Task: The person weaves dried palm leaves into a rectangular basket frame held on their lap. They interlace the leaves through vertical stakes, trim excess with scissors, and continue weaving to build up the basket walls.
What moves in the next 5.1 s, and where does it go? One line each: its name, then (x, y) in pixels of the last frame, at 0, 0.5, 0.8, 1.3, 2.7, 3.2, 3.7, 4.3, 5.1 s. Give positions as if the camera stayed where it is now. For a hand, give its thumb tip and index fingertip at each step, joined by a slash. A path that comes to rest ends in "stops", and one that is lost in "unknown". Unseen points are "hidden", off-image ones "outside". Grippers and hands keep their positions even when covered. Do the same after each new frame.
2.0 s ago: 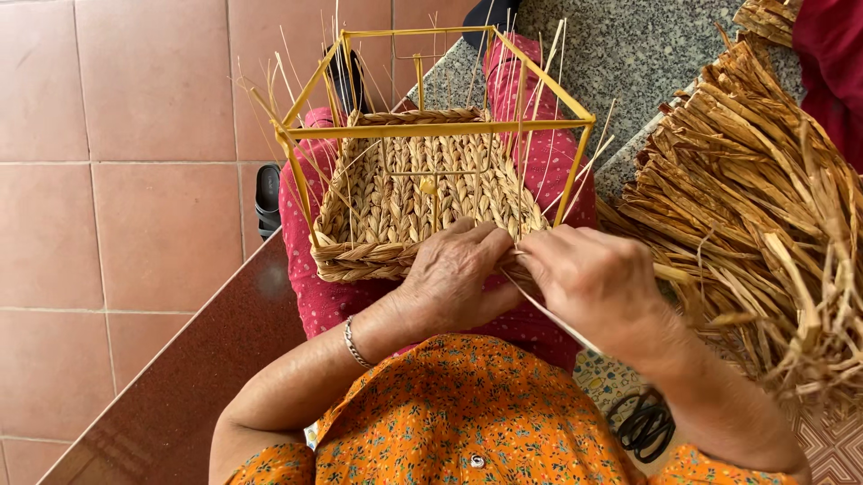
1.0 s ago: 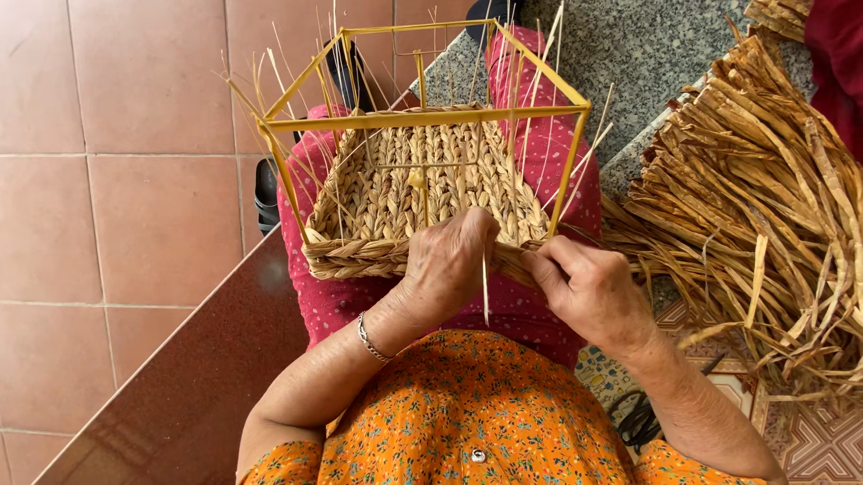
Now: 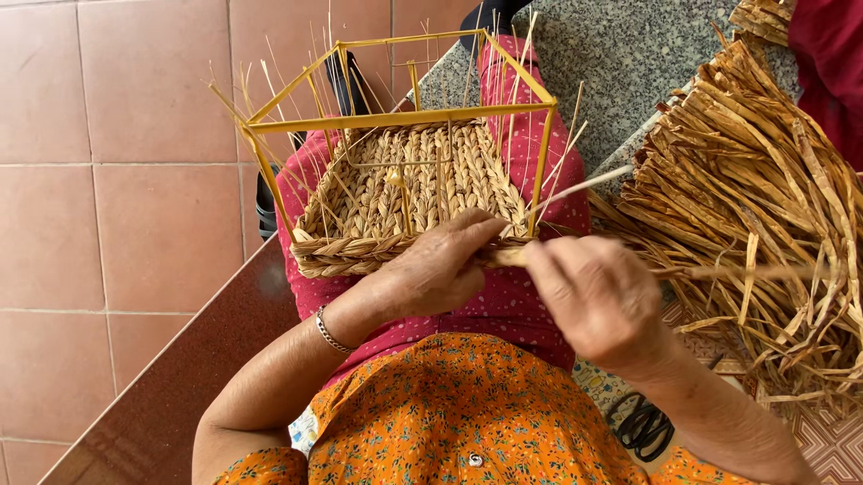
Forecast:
woven basket with yellow frame: (409, 183) (401, 184) (396, 182) (399, 182) (394, 177) (398, 184) (386, 189) (402, 181) (392, 178)
dried palm leaf weaving strands: (634, 271) (544, 238) (630, 232) (623, 224) (608, 74) (528, 159) (583, 243) (580, 230) (592, 214)
left hand: (477, 269)/(505, 216) (484, 250)/(501, 212) (464, 258)/(484, 239) (470, 249)/(476, 245) (485, 215)/(484, 209) (504, 224)/(502, 218) (503, 233)/(477, 255) (511, 232)/(492, 239) (486, 228)/(498, 208)
right hand: (530, 259)/(530, 238) (554, 233)/(546, 239) (507, 236)/(534, 230) (510, 234)/(543, 235) (525, 214)/(522, 200) (577, 186)/(547, 189) (688, 219)/(672, 221) (649, 227)/(657, 226) (543, 218)/(540, 209)

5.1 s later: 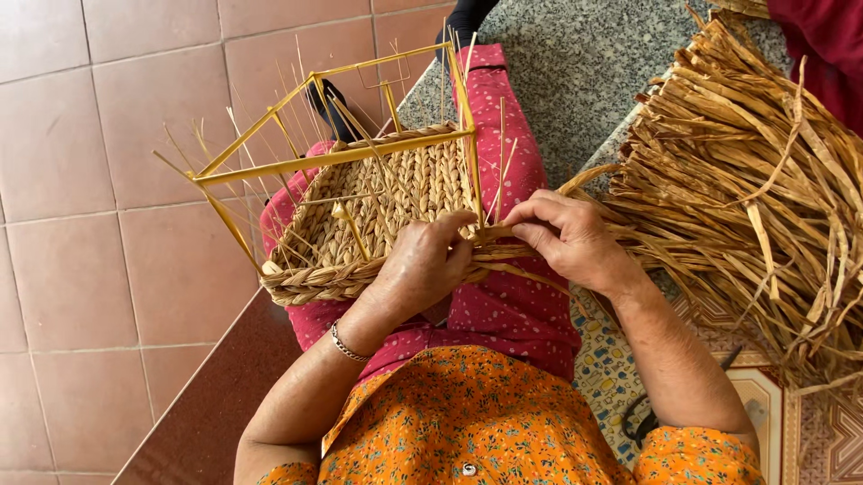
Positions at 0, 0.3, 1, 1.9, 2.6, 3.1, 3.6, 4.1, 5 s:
woven basket with yellow frame: (364, 202) (364, 204) (361, 209) (368, 209) (359, 172) (395, 145) (392, 154) (363, 169) (339, 180)
dried palm leaf weaving strands: (560, 222) (547, 222) (538, 231) (526, 232) (420, 233) (394, 258) (406, 250) (364, 261) (343, 271)
left hand: (459, 242)/(471, 223) (466, 231)/(472, 236) (470, 229)/(468, 249) (493, 241)/(478, 259) (308, 212)/(301, 237) (274, 245)/(283, 247) (313, 242)/(287, 230) (305, 239)/(311, 223) (303, 248)/(306, 235)
right hand: (513, 229)/(509, 221) (504, 228)/(498, 226) (503, 229)/(495, 233) (522, 219)/(527, 210) (519, 128)/(533, 118) (539, 105)/(554, 92) (427, 188)/(410, 187) (339, 236)/(338, 231) (310, 256)/(300, 245)

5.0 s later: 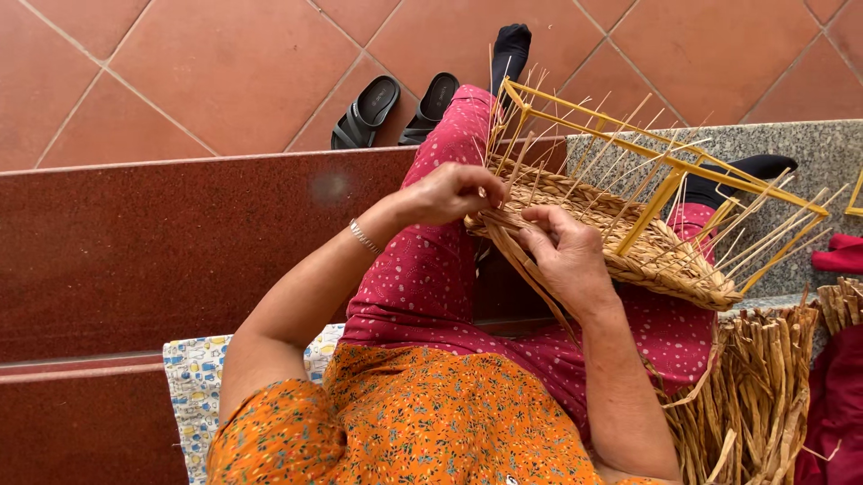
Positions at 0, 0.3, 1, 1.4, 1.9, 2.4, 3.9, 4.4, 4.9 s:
woven basket with yellow frame: (620, 213) (621, 211) (627, 208) (631, 213) (643, 213) (638, 214) (642, 219) (636, 216) (643, 222)
dried palm leaf weaving strands: (523, 263) (567, 255) (525, 272) (527, 279) (550, 264) (580, 249) (591, 270) (590, 289) (627, 289)
left hand: (494, 205)/(506, 198) (500, 246)/(511, 219) (501, 219)/(493, 208) (507, 204)/(507, 173) (505, 212)/(526, 205) (528, 232)/(537, 211) (532, 220)/(548, 215) (548, 262)/(543, 236) (540, 240)/(544, 235)
right hand: (523, 231)/(523, 213) (506, 233)/(507, 223) (522, 217)/(542, 223) (531, 239)/(541, 248) (538, 278)/(542, 262) (583, 246)/(584, 233) (543, 278)/(558, 252) (555, 247)/(563, 250) (561, 228)/(581, 242)

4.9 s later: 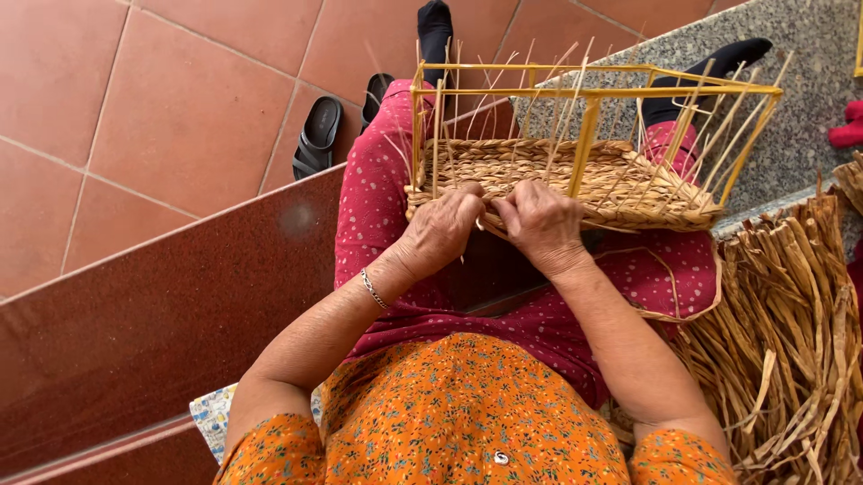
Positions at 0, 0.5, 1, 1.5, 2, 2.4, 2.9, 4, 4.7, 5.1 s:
woven basket with yellow frame: (566, 164) (555, 162) (551, 157) (583, 155) (573, 156) (565, 157) (560, 155) (563, 155) stops
dried palm leaf weaving strands: (573, 236) (522, 256) (537, 263) (562, 256) (617, 228) (605, 234) (609, 220) (591, 249) (593, 256) (571, 254)
left hand: (474, 215)/(475, 209) (462, 195)/(458, 189) (454, 198)/(450, 189) (469, 201)/(472, 189) (465, 225)/(471, 215) (473, 198)/(472, 194) (468, 188)/(472, 182) (493, 212)/(508, 183) (480, 214)/(482, 203) (491, 190)/(485, 182)
right hand: (493, 197)/(516, 204) (562, 287)/(564, 297) (763, 237)/(775, 231) (731, 217)/(754, 219) (491, 211)/(500, 202) (491, 213)/(499, 203) (508, 232)/(516, 221) (536, 201)/(543, 216) (508, 222)/(541, 218) (531, 229)/(550, 223)

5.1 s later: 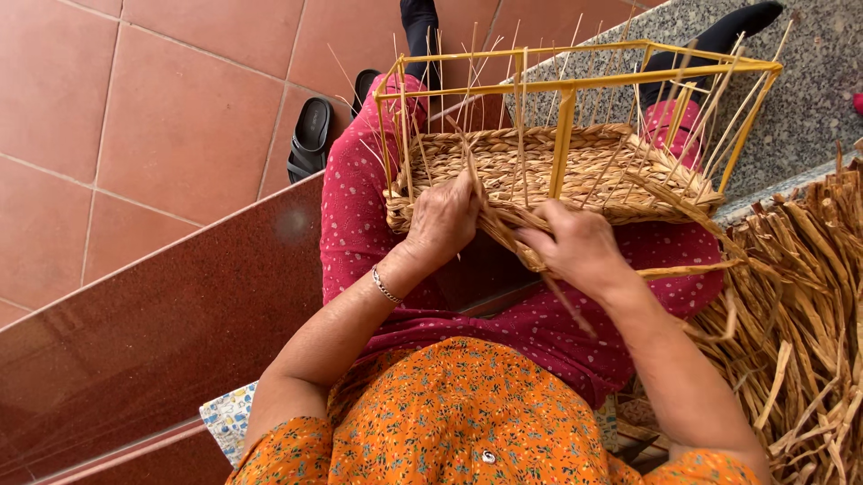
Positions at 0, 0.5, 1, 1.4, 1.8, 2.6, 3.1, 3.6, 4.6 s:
dried palm leaf weaving strands: (566, 256) (603, 281) (594, 272) (624, 259) (668, 236) (650, 239) (653, 232) (668, 246) (657, 263)
left hand: (481, 192)/(473, 185) (482, 192)/(469, 134) (474, 192)/(487, 179) (490, 211)/(508, 186) (511, 235)/(501, 222) (496, 213)/(498, 209) (503, 182)/(487, 140) (508, 222)/(531, 188) (513, 212)/(513, 209)
right hand: (523, 231)/(543, 224) (699, 322)/(696, 305) (701, 293)/(696, 294) (546, 230)/(560, 221) (539, 201)/(568, 195) (518, 205)/(545, 207) (530, 231)/(559, 215) (562, 210)/(563, 194) (539, 200)/(565, 206)

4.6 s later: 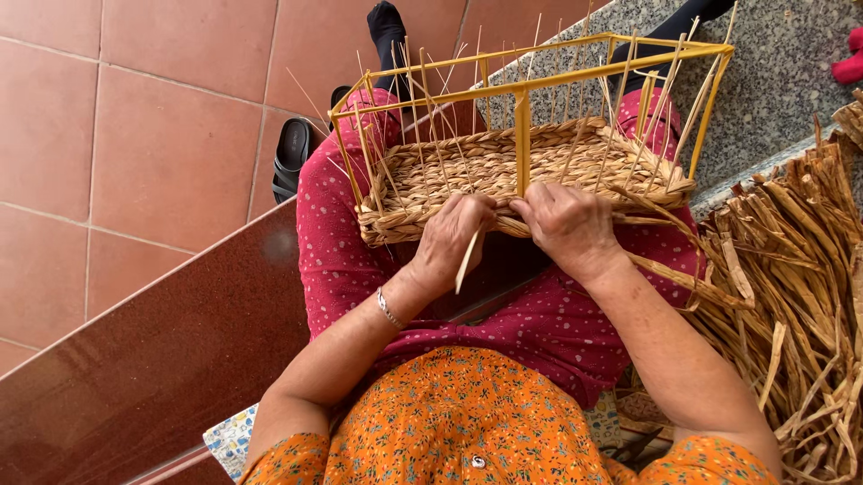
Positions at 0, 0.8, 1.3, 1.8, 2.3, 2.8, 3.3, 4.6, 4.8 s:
woven basket with yellow frame: (526, 155) (521, 158) (519, 161) (525, 165) (512, 167) (514, 158) (509, 157) (497, 177) (499, 182)
dried palm leaf weaving strands: (634, 256) (610, 246) (585, 272) (683, 284) (516, 93) (485, 107) (490, 101) (579, 269) (577, 281)
left hand: (488, 217)/(487, 214) (494, 190)/(485, 139) (489, 193)/(494, 174) (519, 229)/(524, 218) (495, 178)/(488, 175) (501, 211)/(506, 193) (349, 172)/(348, 189) (331, 145)/(325, 159) (363, 161)/(350, 145)
right hand: (513, 203)/(538, 207) (705, 242)/(740, 237) (596, 299)/(605, 281) (826, 318)/(851, 313) (521, 170)/(516, 157) (513, 161)/(514, 151) (546, 147)/(539, 150) (622, 277)/(601, 270) (662, 288)/(625, 298)

